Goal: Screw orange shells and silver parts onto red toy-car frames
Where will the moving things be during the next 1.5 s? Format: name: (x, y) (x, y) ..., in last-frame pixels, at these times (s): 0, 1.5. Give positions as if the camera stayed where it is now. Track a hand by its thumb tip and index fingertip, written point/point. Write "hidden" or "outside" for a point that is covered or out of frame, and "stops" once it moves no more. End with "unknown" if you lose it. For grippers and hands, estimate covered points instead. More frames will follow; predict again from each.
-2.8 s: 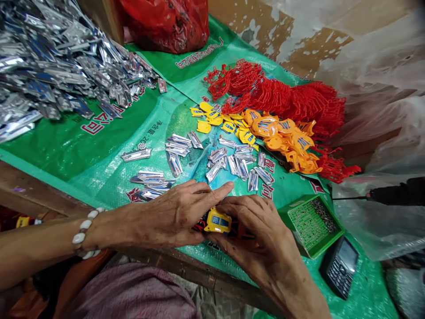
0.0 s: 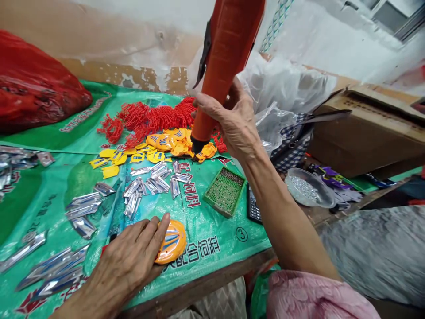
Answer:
toy car with yellow and orange shell: (159, 243) (178, 227)
red-orange electric screwdriver: (223, 60) (272, 121)
left hand: (160, 246)/(170, 219) (175, 226)/(184, 205)
right hand: (192, 90)/(207, 68) (226, 156)/(234, 144)

